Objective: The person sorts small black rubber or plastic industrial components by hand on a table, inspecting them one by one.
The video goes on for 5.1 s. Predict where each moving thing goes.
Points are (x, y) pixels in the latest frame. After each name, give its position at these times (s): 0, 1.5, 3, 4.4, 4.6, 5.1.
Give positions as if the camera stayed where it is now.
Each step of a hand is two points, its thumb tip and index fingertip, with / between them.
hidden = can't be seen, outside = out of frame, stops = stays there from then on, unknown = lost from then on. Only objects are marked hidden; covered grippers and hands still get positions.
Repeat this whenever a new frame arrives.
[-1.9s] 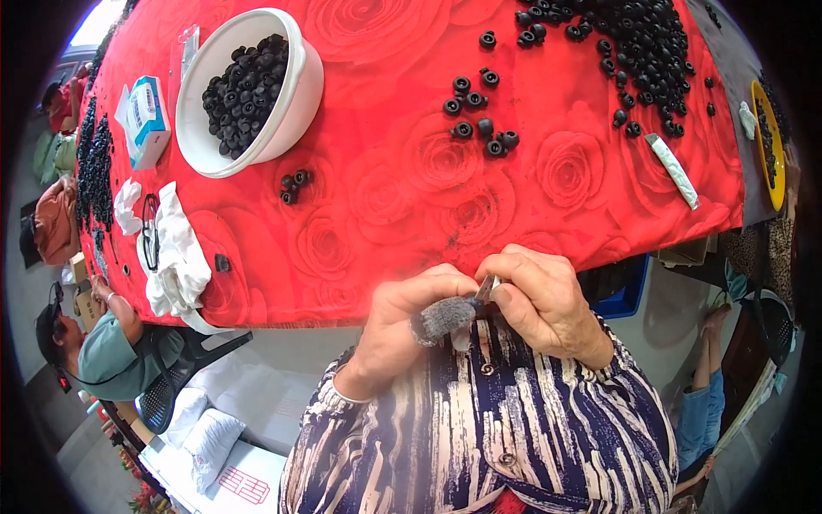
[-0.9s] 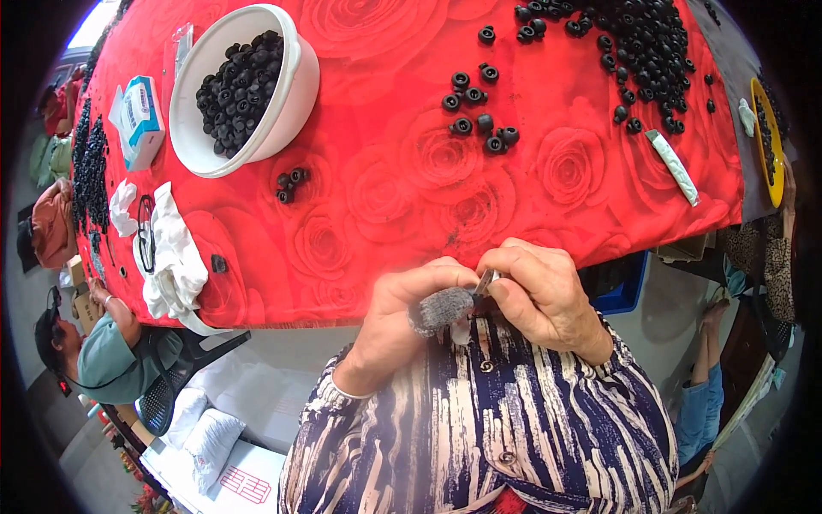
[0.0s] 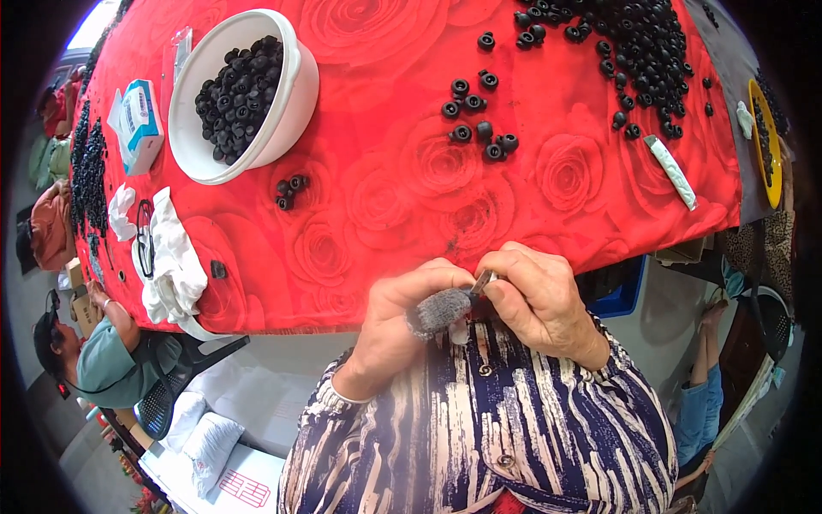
small metal trimming tool: (484, 283) (482, 276) (508, 349) (482, 295) (482, 297) (479, 290)
right hand: (485, 288)/(486, 277) (491, 276)/(488, 270) (463, 315)/(473, 303) (483, 302)/(485, 286) (482, 305)/(484, 289) (481, 297)/(482, 284)

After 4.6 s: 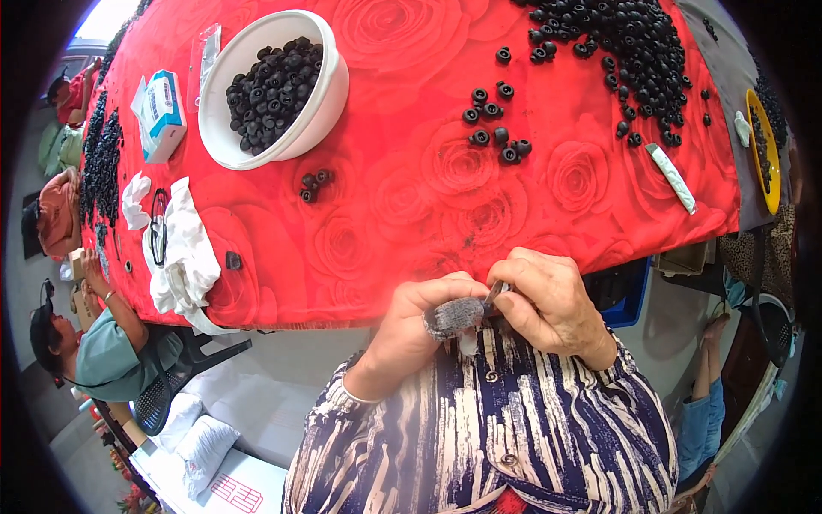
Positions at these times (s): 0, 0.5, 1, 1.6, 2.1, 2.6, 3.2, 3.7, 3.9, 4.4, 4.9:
small metal trimming tool: (496, 292) (493, 285) (496, 291) (519, 312) (521, 336) (546, 297) (549, 258) (545, 265) (562, 264) (559, 304) (551, 311)
small black rubber cap: (487, 307) (484, 299) (487, 303) (487, 293) (485, 287) (392, 219) hidden hidden hidden hidden hidden
small black rubber cap: (479, 137) (479, 137) (479, 137) (479, 137) (479, 137) (479, 137) (479, 137) (480, 144) (480, 167) (501, 285) (502, 289)
left hand: (468, 308)/(490, 296) (468, 300)/(488, 287) (473, 305)/(491, 296) (466, 292)/(484, 283) (468, 284)/(482, 288) (365, 230)/(379, 209) (439, 144)/(431, 126) (473, 147)/(469, 125) (467, 181)/(473, 163) (473, 285)/(496, 265) (487, 284)/(505, 272)
right hand: (495, 300)/(497, 284) (494, 292)/(495, 279) (497, 301)/(500, 284) (484, 306)/(488, 273) (482, 300)/(494, 286) (512, 261)/(522, 257) (517, 224)/(530, 217) (515, 228)/(528, 220) (526, 230)/(537, 220) (500, 292)/(505, 261) (502, 292)/(502, 273)

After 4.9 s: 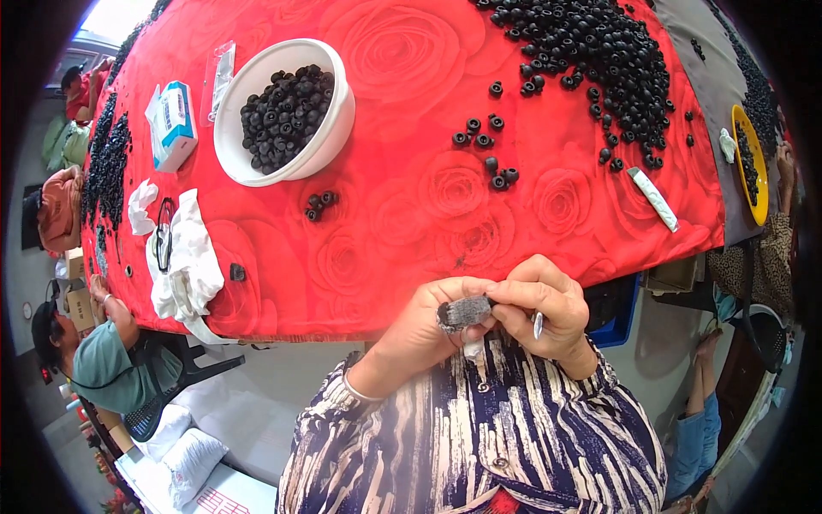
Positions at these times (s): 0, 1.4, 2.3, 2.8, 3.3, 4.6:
small metal trimming tool: (537, 324) (540, 373) (507, 307) (505, 307) (504, 305) (517, 330)
small black rubber cap: (491, 303) (497, 337) (495, 319) (495, 314) (494, 314) (478, 297)
left hand: (477, 300)/(494, 290) (483, 339)/(501, 329) (479, 331)/(497, 315) (480, 323)/(497, 313) (478, 318)/(495, 308) (464, 291)/(487, 295)
right hand: (491, 308)/(491, 289) (493, 353)/(499, 329) (509, 316)/(508, 298) (504, 317)/(507, 298) (503, 314)/(506, 296) (498, 346)/(504, 318)

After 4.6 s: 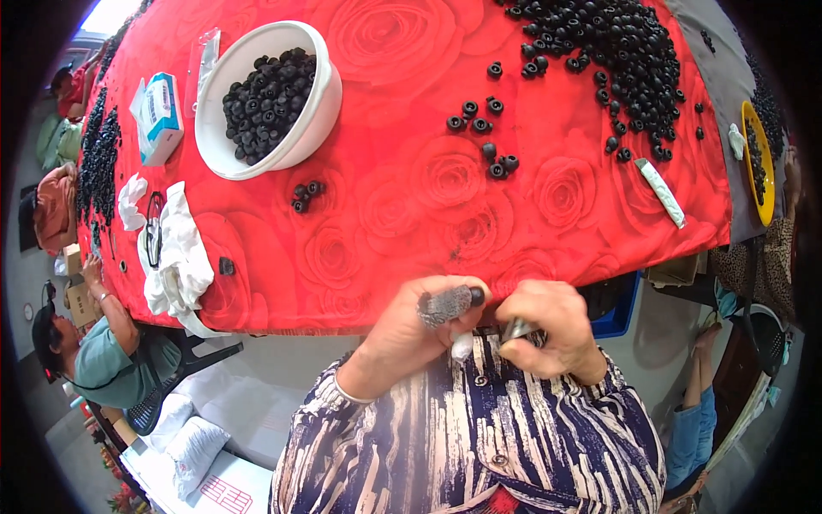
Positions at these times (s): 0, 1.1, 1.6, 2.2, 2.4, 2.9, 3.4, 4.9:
small metal trimming tool: (516, 330) (516, 365) (517, 355) (557, 266) (554, 264) (559, 268) (527, 307) (544, 366)
small black rubber cap: (475, 296) (489, 324) (480, 306) hidden hidden hidden hidden hidden
small black rubber cap: (455, 123) (455, 123) (455, 123) (455, 123) (455, 123) (483, 183) (493, 275) (496, 331)
left hand: (461, 288)/(485, 291) (473, 330)/(491, 308) (460, 309)/(476, 290) (299, 113)/(297, 88) (435, 133)/(437, 116) (465, 180)/(480, 178) (471, 268)/(494, 274) (488, 327)/(506, 316)
right hand: (496, 345)/(503, 317) (496, 332)/(495, 313) (487, 321)/(492, 307) (528, 233)/(543, 231) (527, 233)/(539, 230) (528, 236)/(542, 227) (487, 282)/(501, 260) (491, 345)/(498, 319)

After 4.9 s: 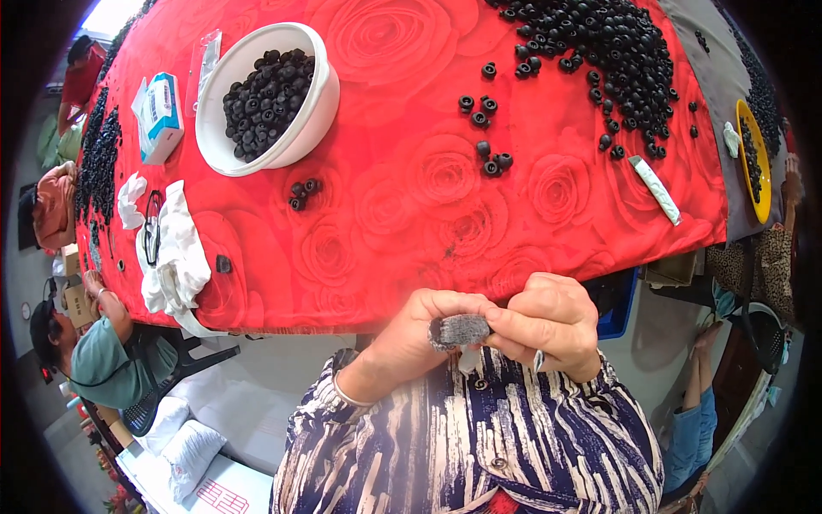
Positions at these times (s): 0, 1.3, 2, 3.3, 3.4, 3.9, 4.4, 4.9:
small metal trimming tool: (538, 360) (501, 296) (495, 303) (494, 284) (493, 284) (493, 289) stops
small black rubber cap: (489, 326) (486, 311) (485, 313) (482, 296) (481, 295) (483, 299) stops
left hand: (482, 323)/(500, 313) (475, 319)/(492, 303) (470, 317)/(490, 307) (465, 298)/(482, 286) (465, 298)/(482, 284) (467, 299)/(488, 289) stops
right hand: (485, 340)/(491, 313) (503, 306)/(503, 286) (497, 311)/(499, 291) (498, 290)/(504, 272) (494, 291)/(501, 274) (495, 298)/(500, 277) stops

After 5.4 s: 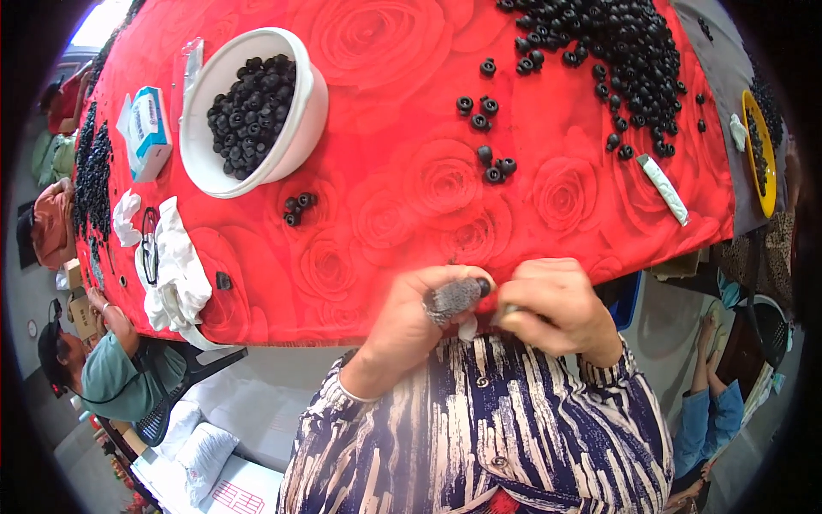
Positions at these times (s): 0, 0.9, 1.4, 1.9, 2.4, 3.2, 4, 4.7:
small metal trimming tool: (505, 312) (515, 342) (516, 300) (524, 360) (519, 370) (493, 296) (490, 300) (483, 321)
small black rubber cap: (482, 287) (477, 288) (476, 288) (487, 341) (486, 322) (480, 311) (480, 313) (465, 291)
left hand: (467, 289)/(486, 282) (464, 299)/(478, 277) (473, 312)/(469, 281) (475, 332)/(489, 324) (469, 329)/(488, 312) (468, 316)/(484, 303) (467, 315)/(488, 304) (462, 301)/(481, 291)
right hand: (504, 324)/(506, 304) (489, 313)/(495, 309) (475, 306)/(485, 282) (485, 347)/(479, 324) (497, 334)/(490, 320) (505, 301)/(496, 281) (503, 305)/(494, 285) (492, 335)/(490, 317)

